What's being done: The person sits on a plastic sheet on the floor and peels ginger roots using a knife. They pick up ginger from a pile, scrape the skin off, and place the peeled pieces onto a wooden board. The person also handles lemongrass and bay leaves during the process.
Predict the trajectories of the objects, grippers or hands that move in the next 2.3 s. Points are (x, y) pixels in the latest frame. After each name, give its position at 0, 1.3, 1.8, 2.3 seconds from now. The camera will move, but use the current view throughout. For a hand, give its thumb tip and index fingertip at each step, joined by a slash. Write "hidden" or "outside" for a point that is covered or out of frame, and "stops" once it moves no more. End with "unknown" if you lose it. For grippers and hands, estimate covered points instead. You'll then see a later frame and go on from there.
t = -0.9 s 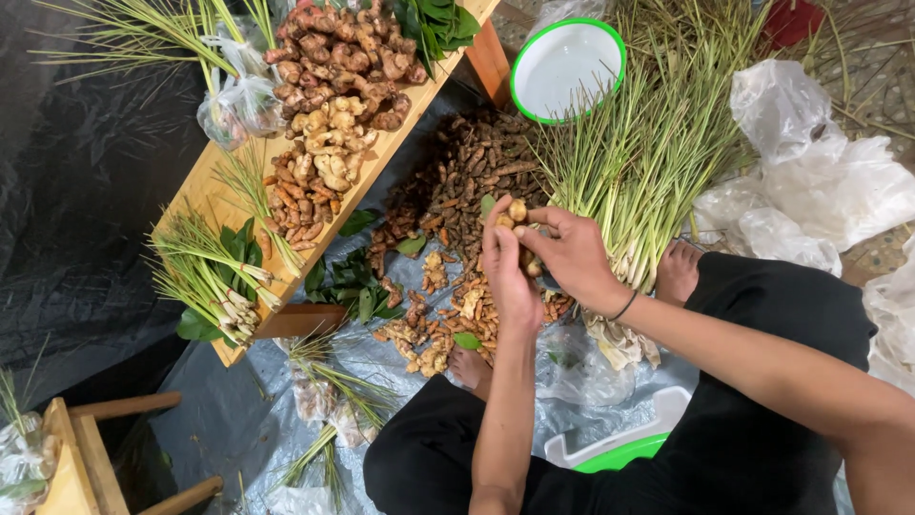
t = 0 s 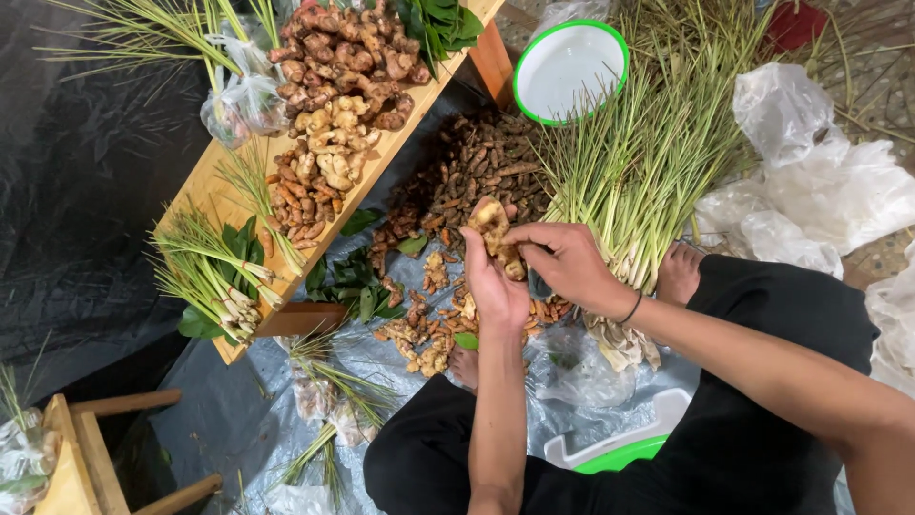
small knife: hidden (536, 229) (519, 236) (518, 219)
left hand: (460, 231)/(485, 204) (529, 235)/(495, 193) (486, 226)/(503, 202) (482, 234)/(499, 218)
right hand: (524, 244)/(501, 237) (543, 224)/(516, 220) (529, 239)/(512, 230) (537, 242)/(518, 234)

